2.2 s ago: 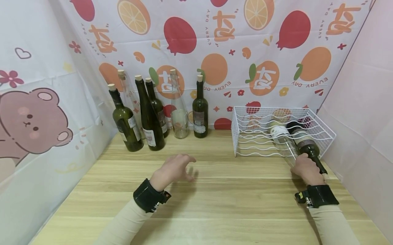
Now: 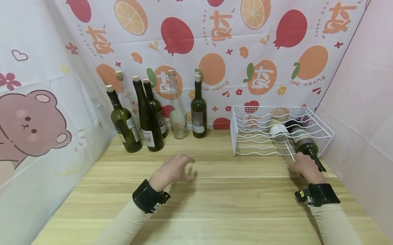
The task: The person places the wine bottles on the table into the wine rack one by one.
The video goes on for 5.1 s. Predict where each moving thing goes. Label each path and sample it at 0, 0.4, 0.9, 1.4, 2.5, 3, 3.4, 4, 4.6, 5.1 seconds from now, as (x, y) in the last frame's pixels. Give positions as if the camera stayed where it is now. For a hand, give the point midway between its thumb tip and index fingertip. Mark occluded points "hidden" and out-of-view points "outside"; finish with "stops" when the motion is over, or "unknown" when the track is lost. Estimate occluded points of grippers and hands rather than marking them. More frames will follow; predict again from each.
left hand: (183, 173) (183, 173) (183, 172) (183, 172) (183, 173) (181, 169) (170, 158) (143, 147) (141, 140) (143, 135)
right hand: (286, 165) (283, 164) (284, 163) (282, 165) (283, 164) (284, 161) (267, 157) (237, 167) (219, 183) (218, 183)

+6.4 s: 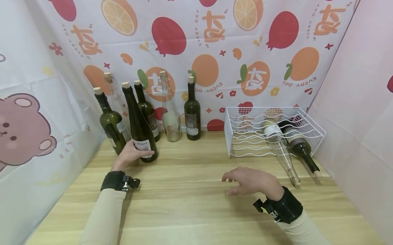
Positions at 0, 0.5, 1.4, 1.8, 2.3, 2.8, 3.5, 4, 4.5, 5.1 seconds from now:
tall tapered green wine bottle: (140, 129) (145, 129) (190, 145) (195, 151) (202, 159) (211, 164) (217, 166) (229, 166) (253, 157) (268, 158)
left hand: (139, 148) (141, 148) (159, 149) (164, 150) (168, 153) (177, 158) (182, 165) (173, 166) (173, 172) (172, 172)
right hand: (215, 190) (219, 185) (231, 165) (229, 159) (230, 171) (229, 178) (235, 174) (248, 169) (272, 165) (291, 171)

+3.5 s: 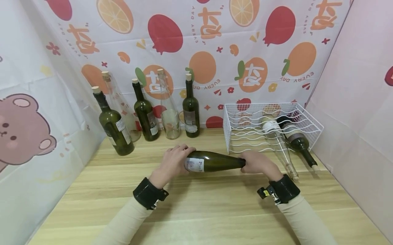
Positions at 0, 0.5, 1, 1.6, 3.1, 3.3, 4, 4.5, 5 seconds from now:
tall tapered green wine bottle: (215, 162) (227, 162) (251, 153) (266, 153) (262, 144) (260, 141) (257, 139) stops
left hand: (181, 162) (172, 164) (172, 169) stops
right hand: (234, 170) (246, 165) (270, 160) (289, 167) (278, 160) (275, 160) (269, 159) (266, 161) (260, 165)

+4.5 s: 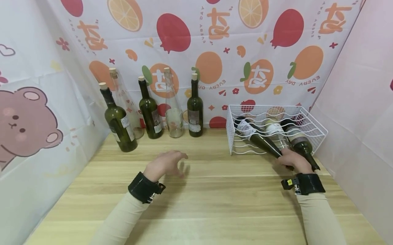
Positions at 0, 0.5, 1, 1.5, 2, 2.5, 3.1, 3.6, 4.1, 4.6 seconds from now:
right hand: (269, 163) (263, 167) (260, 170) stops

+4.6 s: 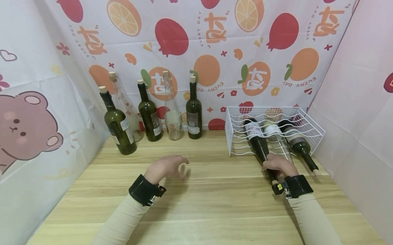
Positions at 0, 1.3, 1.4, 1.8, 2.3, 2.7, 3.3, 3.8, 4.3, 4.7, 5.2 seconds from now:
right hand: (256, 169) (258, 170) (258, 169) (258, 169) (257, 170) (257, 166) (248, 158) (235, 166) stops

